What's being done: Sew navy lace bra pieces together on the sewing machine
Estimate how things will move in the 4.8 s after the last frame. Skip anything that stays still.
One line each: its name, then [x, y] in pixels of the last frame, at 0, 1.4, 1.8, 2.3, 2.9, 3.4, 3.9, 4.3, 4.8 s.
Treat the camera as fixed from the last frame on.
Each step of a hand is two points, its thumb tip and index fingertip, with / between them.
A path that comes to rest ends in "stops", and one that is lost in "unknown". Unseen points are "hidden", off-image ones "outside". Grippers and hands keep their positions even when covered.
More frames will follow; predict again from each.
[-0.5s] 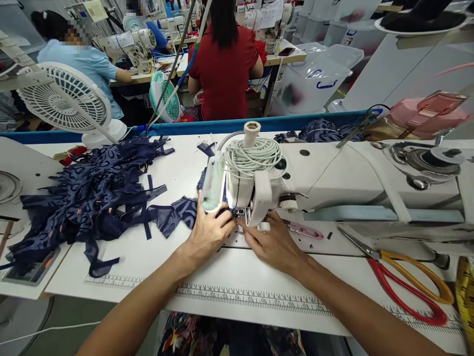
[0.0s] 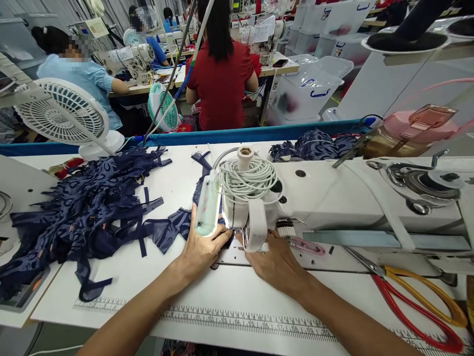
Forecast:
navy lace bra: [199, 195] [190, 215] [187, 248] [193, 312] [206, 311] [208, 309] [213, 306] [209, 298] [190, 323]
left hand: [217, 235]/[232, 236] [190, 231]/[192, 237] [189, 263]/[189, 271] [192, 282]/[195, 271] [197, 285]/[207, 283] [201, 281]/[208, 283] [203, 277]/[209, 279] [193, 275]/[197, 277] [180, 295]/[190, 291]
right hand: [252, 243]/[235, 234] [250, 249]/[244, 250] [203, 266]/[198, 263] [201, 276]/[197, 283] [211, 286]/[208, 296] [213, 281]/[216, 291] [209, 279]/[211, 273] [217, 267]/[220, 272] [211, 306]/[198, 315]

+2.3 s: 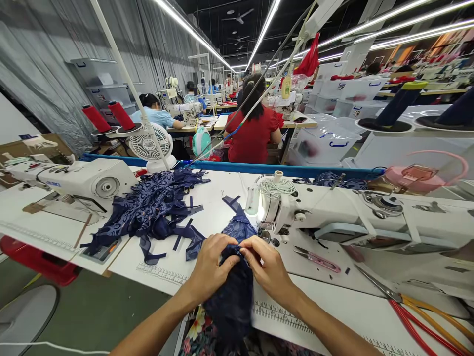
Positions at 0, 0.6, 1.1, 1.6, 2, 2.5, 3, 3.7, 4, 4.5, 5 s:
navy lace bra: [237, 272] [245, 274] [245, 276] [249, 274] [247, 269] [238, 273] [238, 275] [236, 271] [235, 272] [241, 278] [247, 282]
left hand: [235, 255]/[238, 248] [238, 258]/[244, 260] [240, 258]/[245, 261] [241, 256]/[245, 259] [235, 252]/[237, 255] [231, 255]/[239, 252] [235, 265]/[239, 255] [229, 260]/[238, 255] [229, 256]/[239, 255] [237, 256]/[239, 262] [246, 262]/[253, 259]
right hand: [245, 247]/[241, 253] [251, 255]/[249, 262] [250, 257]/[252, 263] [250, 251]/[248, 253] [254, 247]/[254, 256] [251, 268]/[244, 267] [250, 269]/[250, 263] [246, 266]/[248, 252] [246, 260]/[250, 264] [258, 263]/[250, 255] [257, 262]/[254, 268]

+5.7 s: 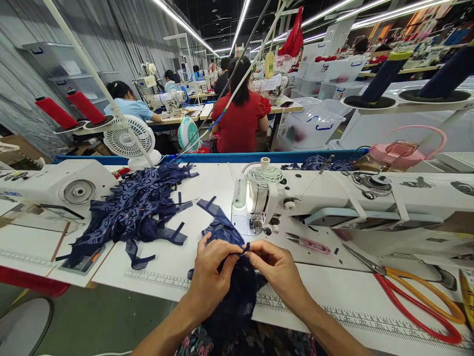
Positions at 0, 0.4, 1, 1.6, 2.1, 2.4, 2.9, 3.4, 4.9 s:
navy lace bra: [240, 274] [237, 274] [237, 275] [233, 274] [233, 279] [200, 269] [200, 217] [217, 215] [224, 209]
left hand: [234, 254]/[242, 255] [230, 251]/[236, 252] [233, 256]/[240, 257] [225, 247]/[228, 249] [223, 265]/[226, 268] [184, 230]/[185, 233] [209, 243]/[217, 248] [222, 247]/[231, 249] [241, 234]/[252, 234]
right hand: [246, 251]/[243, 252] [246, 253]/[240, 256] [248, 257]/[241, 262] [251, 256]/[243, 260] [247, 265]/[240, 270] [198, 230]/[199, 235] [220, 232]/[216, 234] [261, 244]/[247, 238] [262, 231]/[256, 229]

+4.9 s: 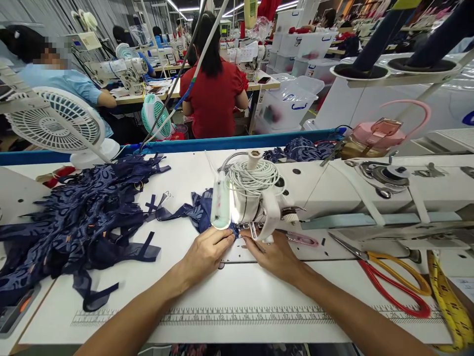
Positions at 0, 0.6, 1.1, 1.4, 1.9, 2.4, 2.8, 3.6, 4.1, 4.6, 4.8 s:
right hand: [249, 235]/[242, 232] [248, 238]/[243, 237] [249, 239]/[241, 234] [249, 235]/[242, 236] [244, 241]/[238, 237] [246, 239]/[239, 236] [246, 240]/[240, 236] [251, 244]/[241, 239] [261, 230]/[261, 235] [264, 233]/[266, 240] [264, 234]/[263, 238]

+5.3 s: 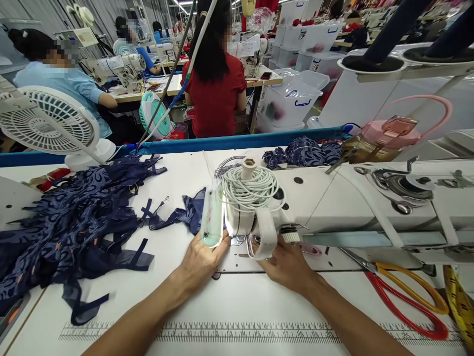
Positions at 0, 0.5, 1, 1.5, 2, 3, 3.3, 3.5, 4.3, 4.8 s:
navy lace bra: [194, 214] [193, 211] [193, 209] [213, 282] [234, 290] [236, 310] [240, 314] [242, 316] [241, 321] [242, 323]
left hand: [219, 243]/[230, 244] [215, 243]/[229, 245] [214, 234]/[216, 235] [215, 344]/[218, 353] [215, 263]/[209, 269] [235, 286]/[226, 271] [242, 289]/[228, 272] [246, 300]/[236, 274] [238, 289]/[238, 298] [240, 292]/[239, 299]
right hand: [264, 248]/[257, 250] [270, 242]/[259, 249] [254, 244]/[256, 257] [222, 311]/[215, 287] [284, 270]/[269, 257] [241, 285]/[247, 288] [244, 288]/[243, 288] [241, 283]/[245, 287] [242, 291]/[241, 291] [240, 289]/[243, 292]

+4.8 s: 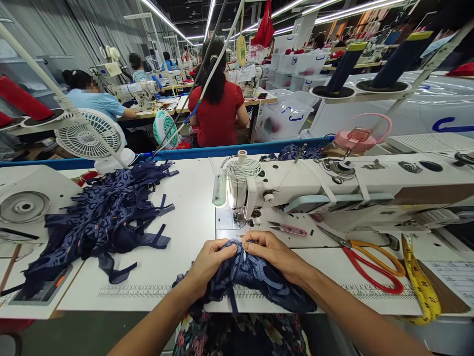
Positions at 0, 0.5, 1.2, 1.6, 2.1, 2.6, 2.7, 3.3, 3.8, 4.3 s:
navy lace bra: [242, 267] [230, 246] [210, 269] [211, 277] [203, 285] [205, 287] [206, 287] [208, 285] [207, 290] [201, 271]
left hand: [241, 245]/[240, 255] [207, 232]/[215, 231] [202, 274]/[206, 261] [195, 265]/[204, 266] [198, 257]/[200, 267] [202, 262]/[206, 268] [204, 264]/[206, 268] [211, 267]/[212, 270] [201, 272]/[208, 277] [217, 234]/[221, 237]
right hand: [241, 243]/[244, 251] [246, 281]/[237, 273] [224, 257]/[215, 260] [224, 263]/[215, 265] [218, 259]/[217, 268] [216, 263]/[212, 267] [216, 261]/[216, 269] [219, 255]/[218, 257] [219, 285]/[220, 296] [223, 252]/[228, 260]

